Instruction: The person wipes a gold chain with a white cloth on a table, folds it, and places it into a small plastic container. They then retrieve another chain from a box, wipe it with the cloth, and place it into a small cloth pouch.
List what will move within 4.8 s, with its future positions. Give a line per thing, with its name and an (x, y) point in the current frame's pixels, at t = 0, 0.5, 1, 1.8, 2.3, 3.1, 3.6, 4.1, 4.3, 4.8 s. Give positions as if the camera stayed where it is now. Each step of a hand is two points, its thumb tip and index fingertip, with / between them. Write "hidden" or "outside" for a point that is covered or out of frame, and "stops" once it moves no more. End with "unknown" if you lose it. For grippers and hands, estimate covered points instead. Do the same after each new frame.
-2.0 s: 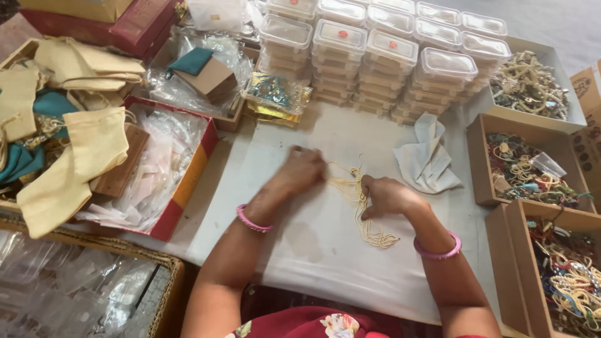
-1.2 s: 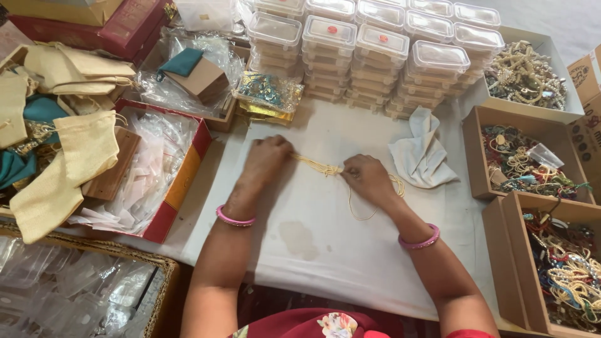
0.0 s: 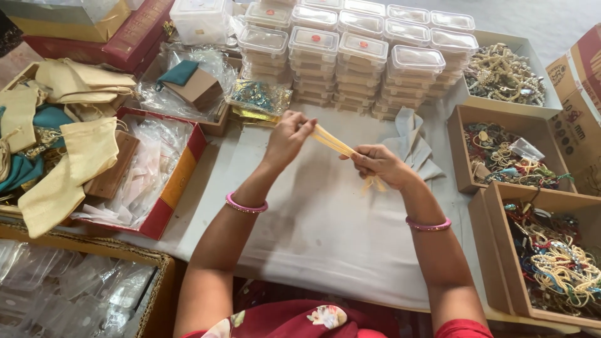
gold chain: (344, 149) (339, 160) (366, 154) (363, 154) (335, 156) (336, 157) (334, 157) (364, 154) (319, 157) (321, 158)
white cloth: (411, 146) (398, 147) (306, 140) (318, 142) (386, 132) (368, 120) (362, 129) (310, 147) (328, 138) (324, 131)
left hand: (315, 123)/(311, 130) (302, 152)/(296, 152) (299, 154)/(296, 154) (300, 155)/(294, 154) stops
right hand: (355, 152)/(343, 159) (392, 141)/(402, 135) (325, 159)/(321, 145) (332, 163)/(321, 144) (364, 147)/(377, 136) (368, 152)/(367, 134) (367, 159)/(360, 143) (312, 187)/(307, 160) (325, 172)/(331, 147) (330, 168)/(333, 140)

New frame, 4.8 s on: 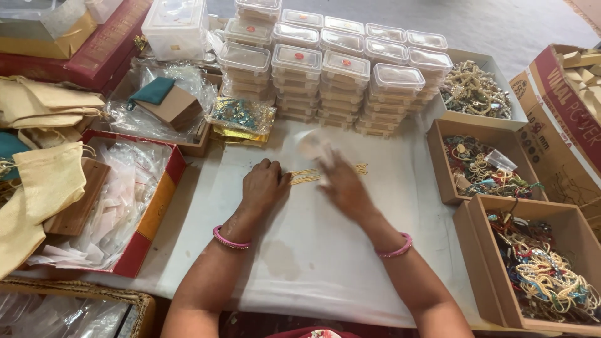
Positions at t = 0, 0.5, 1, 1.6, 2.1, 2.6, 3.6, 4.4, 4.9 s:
gold chain: (309, 176) (320, 172) (303, 175) (346, 168) (325, 172) (328, 171) (341, 187) (313, 185) (328, 181)
white cloth: (315, 150) (354, 143) (316, 160) (303, 159) (370, 145) (390, 143) (364, 130) (333, 164) (361, 147)
left hand: (289, 175)/(279, 176) (286, 174)/(279, 173) (283, 174)/(278, 173) (287, 176)/(279, 173) (286, 175)/(279, 175) (287, 172)/(281, 170) (301, 196)/(306, 192) (291, 191)/(293, 188) (290, 190)/(290, 188)
right hand: (320, 186)/(322, 157) (342, 168)/(355, 150) (310, 194)/(312, 168) (306, 192)/(308, 162) (355, 164)/(370, 148) (370, 157)/(380, 145) (371, 159)/(367, 151) (330, 177)/(327, 156) (353, 169)/(359, 152)

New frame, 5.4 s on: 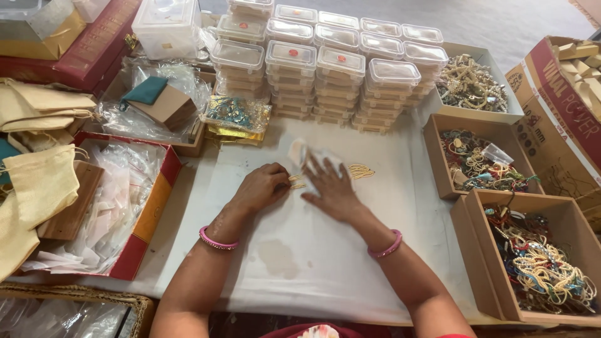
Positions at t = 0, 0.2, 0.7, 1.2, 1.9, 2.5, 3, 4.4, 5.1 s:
gold chain: (357, 172) (319, 176) (353, 171) (325, 175) (330, 174) (338, 175) (304, 166) (347, 169) (312, 164)
white cloth: (307, 157) (347, 143) (299, 159) (356, 136) (372, 140) (389, 156) (389, 156) (303, 158) (327, 140)
left hand: (287, 188)/(288, 183) (286, 189)/(287, 185) (287, 188)/(287, 183) (290, 187)/(288, 184) (290, 187)/(289, 185) (301, 181)/(302, 179) (268, 155)/(275, 149) (286, 166)/(280, 158) (287, 164)/(279, 162)
right hand: (302, 196)/(305, 165) (337, 170)/(345, 150) (299, 202)/(299, 171) (350, 161)/(357, 142) (359, 161)/(372, 143) (303, 186)/(303, 165) (327, 163)/(325, 167) (294, 193)/(294, 165) (334, 166)/(338, 143)

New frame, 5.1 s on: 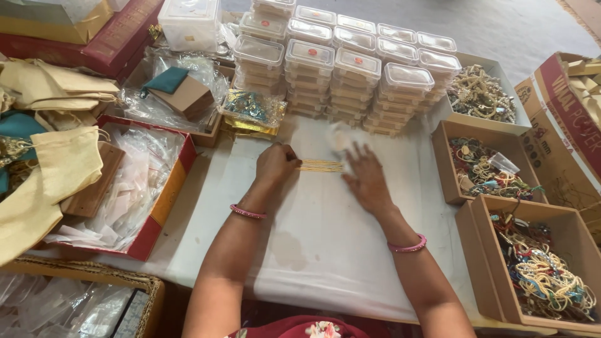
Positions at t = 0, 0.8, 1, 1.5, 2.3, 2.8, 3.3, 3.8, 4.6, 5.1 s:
gold chain: (325, 166) (349, 170) (357, 172) (318, 166) (323, 167) (328, 163) (328, 161) (328, 161) (317, 164) (314, 167)
white cloth: (345, 143) (295, 157) (313, 156) (339, 157) (352, 155) (377, 144) (408, 163) stops
left hand: (301, 164)/(293, 161) (300, 160)/(292, 143) (294, 163)/(290, 158) (294, 163)/(291, 160) (293, 160)/(291, 155) (284, 157)/(284, 153) (233, 109)/(226, 105) (126, 115)/(112, 114) (278, 155)/(275, 153) (287, 154)/(275, 147)
right hand: (348, 169)/(353, 147) (300, 183)/(303, 161) (321, 182)/(322, 172) (331, 159)/(344, 159) (359, 159)/(356, 151) (385, 155)/(383, 153) (363, 159)/(369, 150) (359, 162)/(364, 150) (327, 180)/(329, 163) (328, 178)/(329, 165)

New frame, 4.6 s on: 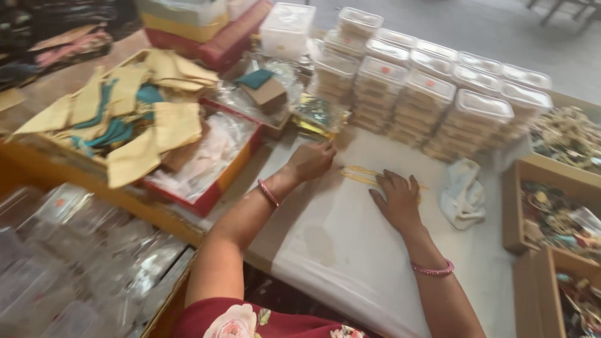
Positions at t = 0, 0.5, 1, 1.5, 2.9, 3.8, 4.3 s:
gold chain: (366, 177) (363, 179) (376, 187) (379, 184) (372, 185) (367, 195) (372, 190)
small clear plastic bag: (336, 142) hidden hidden hidden (327, 158) stops
left hand: (330, 160)/(328, 157) (339, 160)/(329, 152) (352, 177)/(350, 172) (369, 175)/(372, 169) (368, 184)/(370, 192) (370, 184)/(367, 195) (366, 191)/(366, 184)
right hand: (372, 193)/(378, 177) (374, 191)/(377, 180) (358, 192)/(375, 163) (375, 186)/(377, 181) (378, 186)/(379, 181) (377, 188)/(384, 187) (367, 197)/(372, 182)

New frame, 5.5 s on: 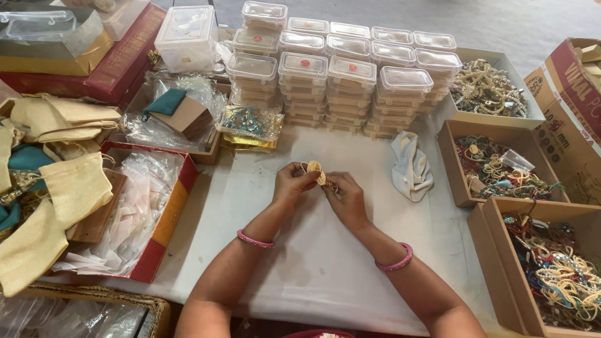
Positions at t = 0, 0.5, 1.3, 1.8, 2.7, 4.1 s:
gold chain: (316, 173) (319, 179) (330, 180) (320, 182) (324, 175) (316, 185)
small clear plastic bag: (271, 165) (271, 165) (271, 165) (271, 165) (271, 165) (311, 172)
left hand: (318, 172)/(313, 169) (317, 178)/(317, 176) (328, 183)/(327, 172) (317, 177)/(318, 171) (323, 178)/(325, 171) (310, 177)/(311, 175)
right hand: (324, 188)/(324, 177) (326, 187)/(324, 182) (334, 179)/(339, 177) (329, 183)/(327, 176) (329, 180)/(333, 159) (327, 187)/(317, 176)

